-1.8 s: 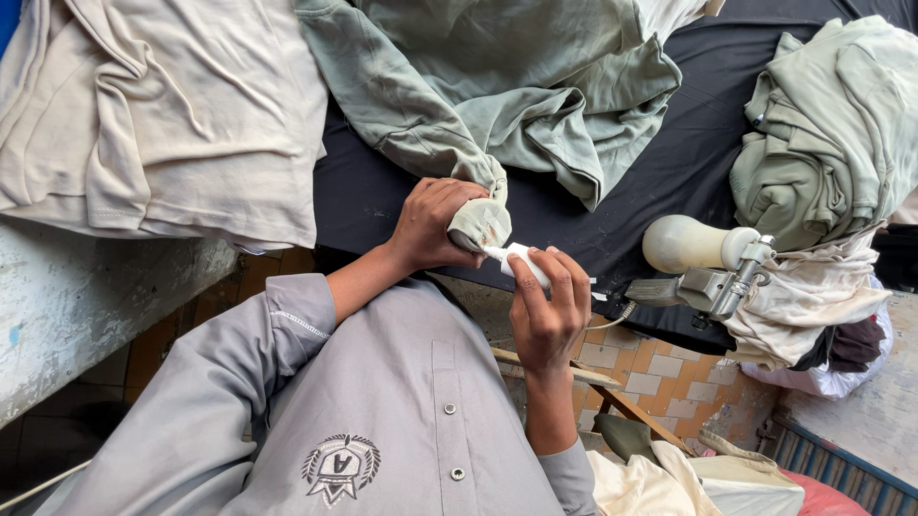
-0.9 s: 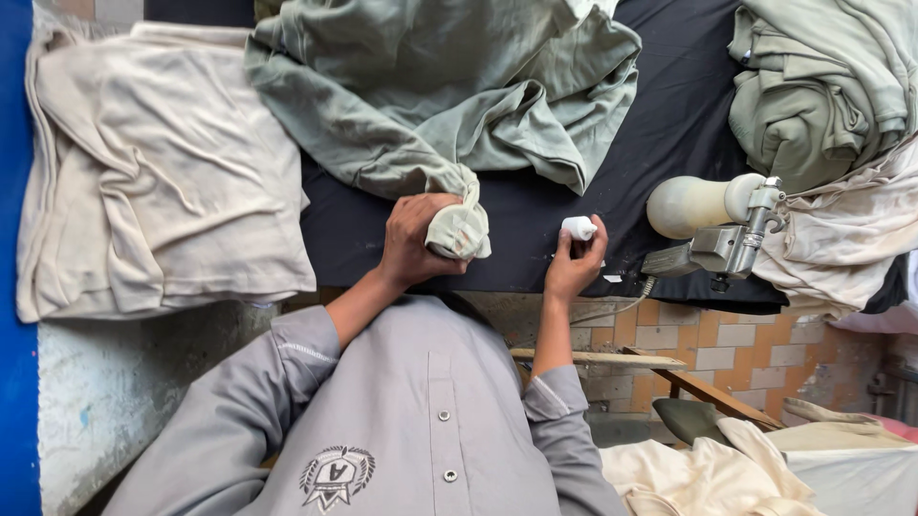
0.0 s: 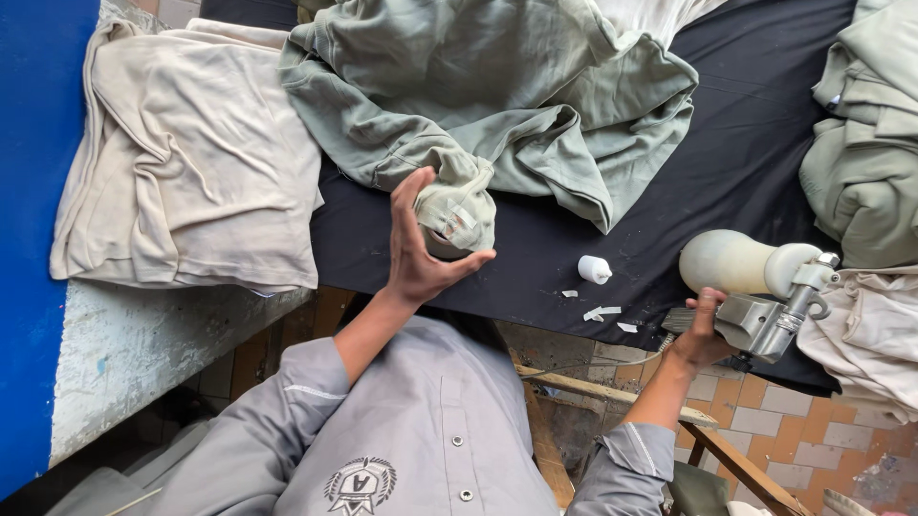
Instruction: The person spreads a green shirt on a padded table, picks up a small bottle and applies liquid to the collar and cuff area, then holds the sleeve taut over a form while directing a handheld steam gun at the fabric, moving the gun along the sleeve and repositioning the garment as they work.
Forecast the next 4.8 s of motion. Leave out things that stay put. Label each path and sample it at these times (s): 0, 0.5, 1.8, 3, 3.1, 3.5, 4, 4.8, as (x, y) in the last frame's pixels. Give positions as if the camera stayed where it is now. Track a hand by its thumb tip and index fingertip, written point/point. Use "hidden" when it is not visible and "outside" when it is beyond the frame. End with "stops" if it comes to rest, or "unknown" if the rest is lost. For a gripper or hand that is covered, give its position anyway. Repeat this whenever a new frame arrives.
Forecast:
metal spray gun with white tank: (755, 291) (709, 396) (604, 448) (625, 471) (630, 472) (595, 459) (603, 460) (606, 467)
green shirt: (488, 95) (478, 87) (463, 108) (459, 117) stops
left hand: (488, 251)/(435, 178) (490, 244)/(460, 189) stops
right hand: (713, 282)/(733, 282) (646, 424)/(679, 406) (679, 506)/(687, 476) outside/(715, 491) outside/(723, 486) (667, 504)/(671, 483) (676, 510)/(678, 475) outside/(687, 486)

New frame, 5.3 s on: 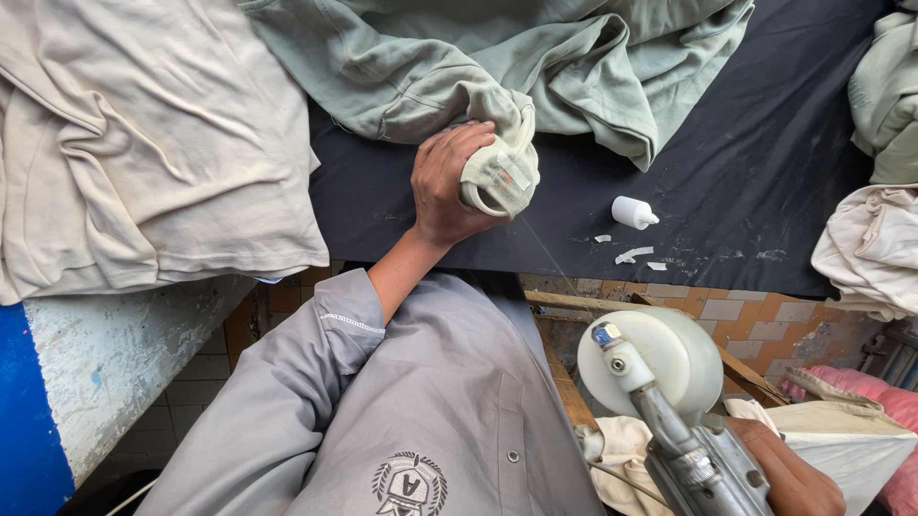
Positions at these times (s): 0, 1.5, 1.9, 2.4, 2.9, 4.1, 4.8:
metal spray gun with white tank: (663, 413) (654, 420) (654, 422) (652, 422) (677, 372) (727, 248) (766, 234)
green shirt: (498, 46) (501, 61) (500, 59) (501, 63) (511, 58) (534, 41) (556, 35)
left hand: (524, 197)/(493, 139) (527, 201)/(491, 142) (524, 198)/(493, 142) (521, 195)/(492, 141) (515, 245)/(450, 141) (508, 221)/(462, 142) (540, 225)/(480, 136)
right hand: (753, 458)/(738, 420) (715, 449)/(721, 420) (713, 447)/(721, 419) (692, 461)/(711, 426) (623, 390)/(697, 380) (702, 249)/(722, 259) (605, 239)/(652, 246)

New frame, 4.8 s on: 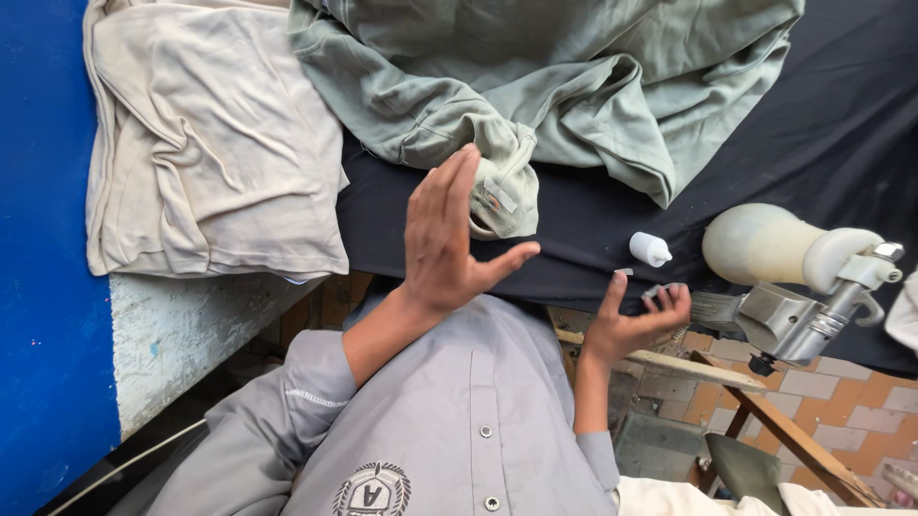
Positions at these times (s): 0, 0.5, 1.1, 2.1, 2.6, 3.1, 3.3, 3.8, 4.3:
small white dropper bottle: (650, 249) (621, 247) (544, 212) (539, 195) (528, 196) (534, 230) (528, 223) (521, 218) (507, 204)
green shirt: (542, 72) (504, 45) (486, 31) stops
left hand: (530, 249)/(470, 160) (524, 225)/(507, 160) (519, 230)/(518, 162) stops
right hand: (625, 276)/(678, 288) (603, 249)/(635, 238) (552, 232)/(534, 211) (551, 214)/(527, 197) (556, 221)/(524, 198) (558, 250)/(529, 232) (552, 241)/(520, 222) (550, 229)/(514, 213) (544, 217)/(505, 200)

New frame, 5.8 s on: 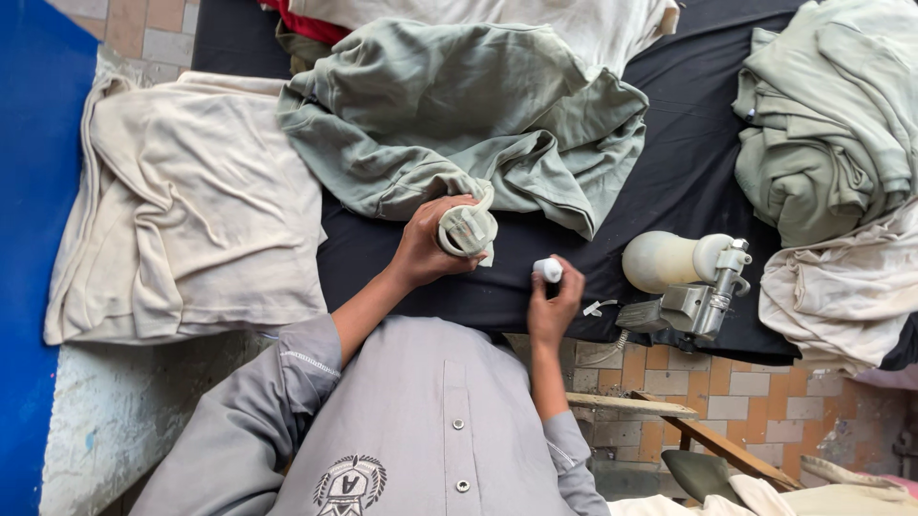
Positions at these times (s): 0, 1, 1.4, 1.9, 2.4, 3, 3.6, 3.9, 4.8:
metal spray gun with white tank: (691, 287) (685, 299) (554, 438) (475, 439) (469, 443) (463, 447) stops
green shirt: (462, 120) (480, 116) (488, 113) (490, 120) (481, 128) (484, 137) stops
cream plastic jar form: (462, 232) (439, 213) (430, 184) stops
left hand: (480, 259)/(475, 208) (444, 238)/(462, 186) (430, 216)/(454, 166) stops
right hand: (538, 266)/(558, 253) (648, 302)/(657, 304) (522, 443)/(545, 431) (446, 481)/(472, 458) (443, 488)/(471, 468) (432, 482)/(464, 475) (424, 479)/(464, 482) (425, 476)/(461, 471) (429, 480)/(460, 470)

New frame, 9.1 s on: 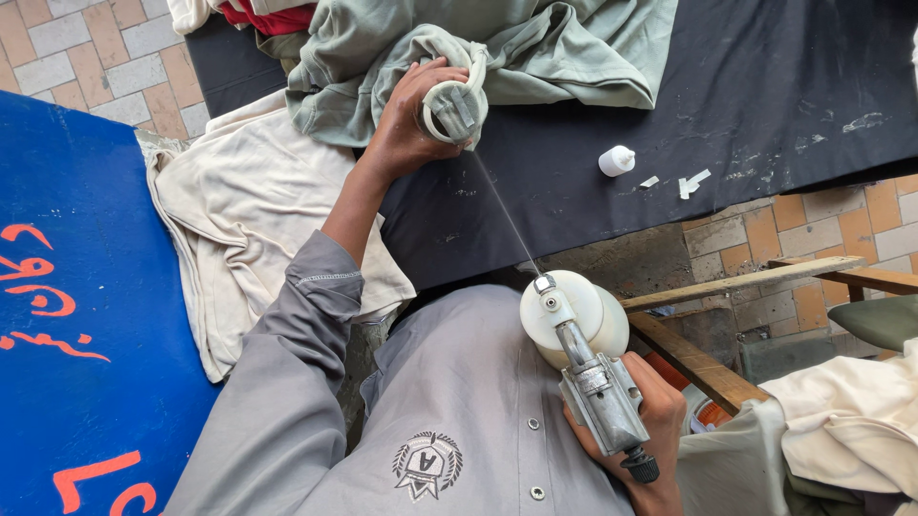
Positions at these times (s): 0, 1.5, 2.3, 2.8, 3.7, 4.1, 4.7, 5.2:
metal spray gun with white tank: (582, 361) (577, 364) (577, 359) (573, 361) (558, 291) (551, 281) (544, 271) (541, 269)
left hand: (465, 149)/(467, 85) (463, 152)/(467, 87) (460, 153)/(468, 86) (451, 148)/(451, 73) (453, 158)/(456, 89) stops
right hand: (564, 398)/(593, 377) (564, 397)/(590, 374) (565, 392)/(592, 375) (564, 391)/(591, 374) (556, 345)/(578, 318) (551, 328)/(575, 314) (546, 315)/(568, 304) (542, 312)/(566, 299)

